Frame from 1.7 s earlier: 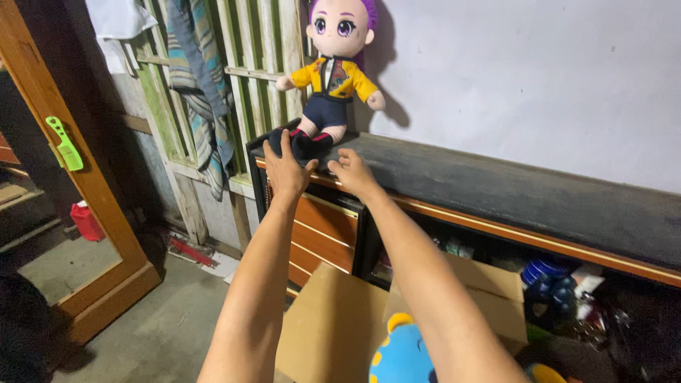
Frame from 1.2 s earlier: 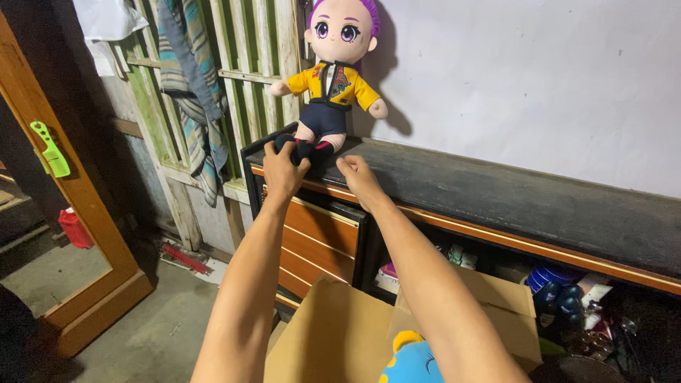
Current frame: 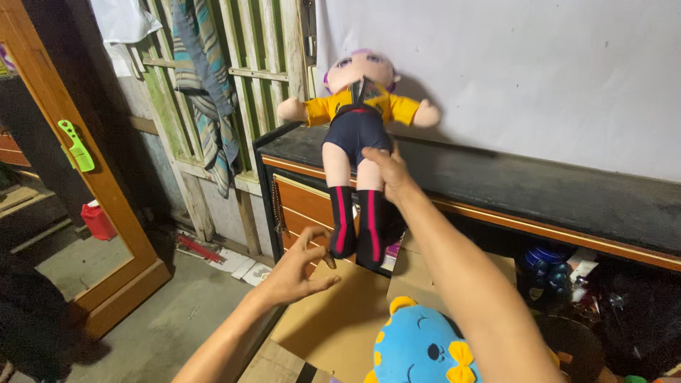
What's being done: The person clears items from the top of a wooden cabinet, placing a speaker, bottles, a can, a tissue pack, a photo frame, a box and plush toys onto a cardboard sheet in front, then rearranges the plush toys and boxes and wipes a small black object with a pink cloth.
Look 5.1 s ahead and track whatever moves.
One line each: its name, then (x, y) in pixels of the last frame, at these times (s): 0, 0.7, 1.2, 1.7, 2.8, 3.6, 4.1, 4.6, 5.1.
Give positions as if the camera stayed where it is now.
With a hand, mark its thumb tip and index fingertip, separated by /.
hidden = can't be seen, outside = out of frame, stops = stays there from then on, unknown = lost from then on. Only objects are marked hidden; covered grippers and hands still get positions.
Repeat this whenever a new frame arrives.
purple-haired plush doll in yellow jacket: (360, 115) (364, 125) (388, 78) (302, 161) (292, 324) (281, 323) (305, 318) (304, 318) (313, 309)
left hand: (332, 277)/(325, 258) (320, 177)/(313, 177) (307, 179)/(306, 179) (269, 168)/(283, 156) (267, 303)/(285, 287) (255, 303)/(276, 295) (284, 299)/(298, 296) (280, 298)/(276, 302) (314, 298)/(284, 287)
right hand: (363, 152)/(370, 137) (374, 147)/(393, 127) (395, 126)/(416, 111) (350, 233)/(354, 194) (373, 193)/(365, 179) (358, 206)/(351, 197) (355, 232)/(362, 214) (361, 244)/(369, 216) (364, 231)/(373, 212)

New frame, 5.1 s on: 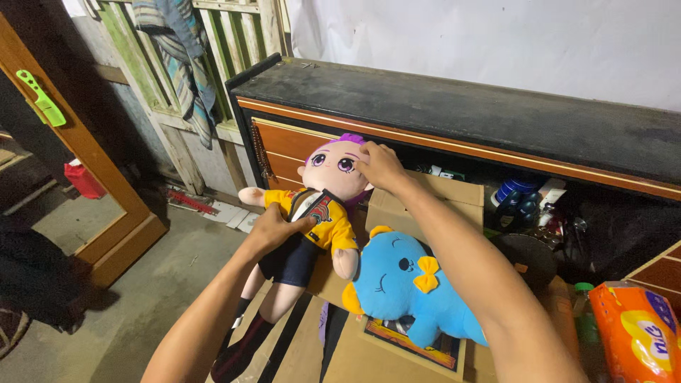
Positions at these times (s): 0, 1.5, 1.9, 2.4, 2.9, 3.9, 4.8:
purple-haired plush doll in yellow jacket: (311, 223) (283, 218) (279, 231) stops
orange tissue pack: (637, 334) (637, 334) (637, 334) (637, 334) (637, 334) (637, 334) (583, 378)
left hand: (312, 222)/(284, 217) (295, 242)/(273, 186) (277, 223)/(275, 174) (441, 296)/(461, 265) (439, 293)/(458, 277) (601, 372)/(610, 344) outside
right hand: (353, 164)/(362, 147) (432, 229)/(437, 208) (462, 239)/(469, 218) (451, 324)/(483, 292) (419, 331)/(432, 301) outside outside

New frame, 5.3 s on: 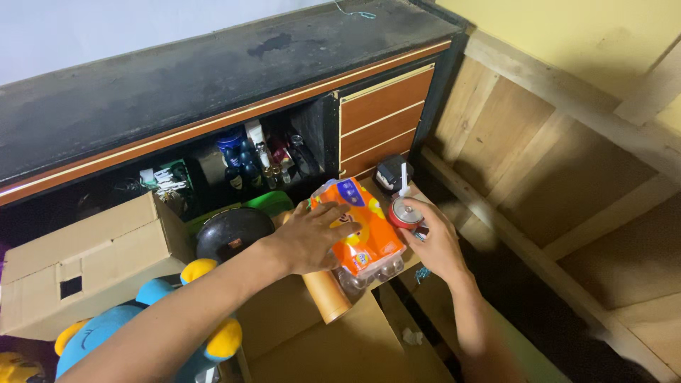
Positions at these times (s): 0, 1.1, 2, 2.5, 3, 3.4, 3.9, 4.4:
small black speaker: (393, 172) (393, 172) (393, 172) (393, 172) (388, 169) (387, 163) (383, 150) (373, 139)
orange tissue pack: (358, 228) (355, 233) (347, 240) (359, 245) stops
left hand: (333, 268)/(358, 227) (331, 268)/(354, 234) (332, 269)/(356, 232) (354, 208)/(361, 185) (366, 184)/(366, 169) (362, 186)/(362, 172) (351, 185)/(352, 172) (334, 172)/(333, 138)
right hand: (402, 230)/(405, 200) (393, 225)/(401, 197) (388, 233)/(399, 193) (411, 175)/(419, 158) (378, 182)/(392, 144) (380, 174)/(390, 140) (379, 155)/(393, 127) (379, 140)/(387, 118)

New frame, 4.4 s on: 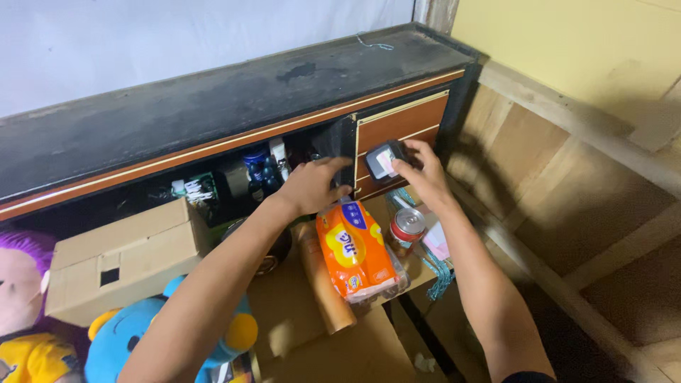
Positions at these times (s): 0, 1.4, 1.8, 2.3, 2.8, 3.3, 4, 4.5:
small black speaker: (387, 161) (299, 242) (337, 215) (342, 207) (355, 195) (368, 187) (376, 195) (325, 192)
pink cloth: (437, 240) (437, 240) (437, 240) (437, 240) (437, 240) (437, 240) (450, 229) (432, 201)
left hand: (349, 191)/(349, 159) (263, 240)/(299, 220) (313, 216)/(335, 200) (321, 207)/(341, 198) (340, 191)/(346, 183) (362, 186)/(352, 174) (379, 207)/(352, 174) (336, 209)/(295, 166)
right hand: (394, 162)/(403, 142) (311, 275)/(318, 211) (437, 208)/(445, 198) (433, 219)/(433, 196) (397, 185)/(386, 193) (390, 205)/(389, 194) (439, 220)/(444, 213) (448, 180)/(424, 150)

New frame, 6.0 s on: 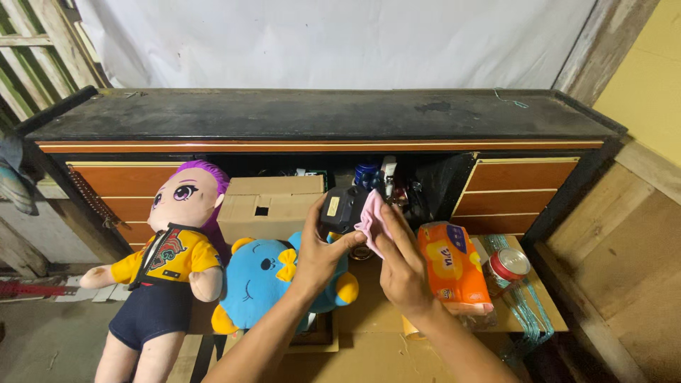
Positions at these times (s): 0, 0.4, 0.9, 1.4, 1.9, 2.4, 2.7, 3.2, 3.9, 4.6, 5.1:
small black speaker: (343, 210) (351, 209) (337, 198) (351, 202) (335, 194) (349, 204) (343, 197) (346, 206) (356, 216) (345, 211) (343, 216)
pink cloth: (371, 220) (401, 210) (362, 203) (384, 194) (350, 211) (371, 199) (350, 221) (368, 199) (385, 213) (374, 227) (366, 203)
left hand: (364, 237)/(338, 195) (363, 231)/(336, 190) (347, 206)/(328, 182) (348, 205)/(337, 182) (326, 196)/(320, 176) (347, 210)/(343, 185) (320, 196)/(330, 178) (363, 220)/(332, 185) (335, 211)/(350, 188) (340, 212)/(315, 203) (339, 212)/(345, 192)
right hand: (387, 240)/(376, 224) (407, 220)/(403, 194) (375, 223)/(363, 204) (388, 212)/(388, 182) (371, 228)/(358, 210) (385, 227)/(370, 194) (375, 232)/(347, 221) (389, 225)/(368, 198) (391, 231)/(379, 194) (379, 237)/(380, 206) (377, 243)/(376, 199)

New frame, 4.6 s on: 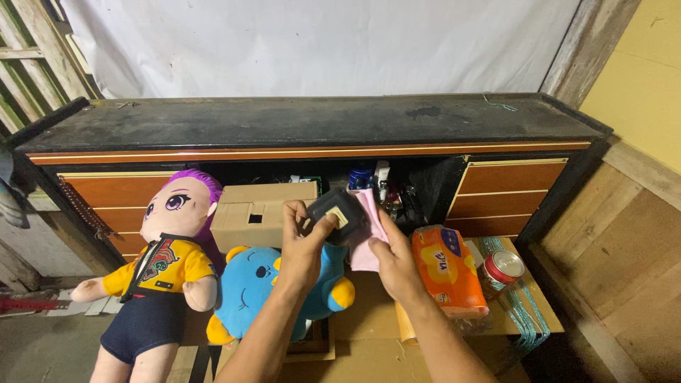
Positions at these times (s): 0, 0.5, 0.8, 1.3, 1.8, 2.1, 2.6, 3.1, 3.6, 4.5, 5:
small black speaker: (338, 216) (336, 221) (340, 218) (334, 215) (379, 214) (387, 222) (408, 242) (428, 200) (492, 128) (510, 116) (512, 113)
pink cloth: (367, 231) (358, 207) (367, 210) (362, 217) (388, 294) (393, 305) (406, 380) (421, 367) hidden hidden hidden
left hand: (332, 217)/(307, 209) (332, 217)/(337, 197) (323, 216)/(331, 206) (327, 218)/(318, 197) (350, 211)/(383, 211) (359, 217)/(391, 219) (382, 238)/(410, 240) (406, 202)/(420, 189) (473, 138)/(465, 119) (482, 143)/(487, 116) (478, 143)/(473, 104)
right hand: (373, 241)/(374, 210) (370, 248)/(368, 203) (373, 240)/(372, 195) (372, 259)/(373, 210) (398, 286)/(404, 279) (394, 299)/(403, 289) outside/(400, 370) (431, 246)/(468, 189) (485, 153)/(515, 116) (490, 126)/(534, 98) (496, 125)/(538, 93)

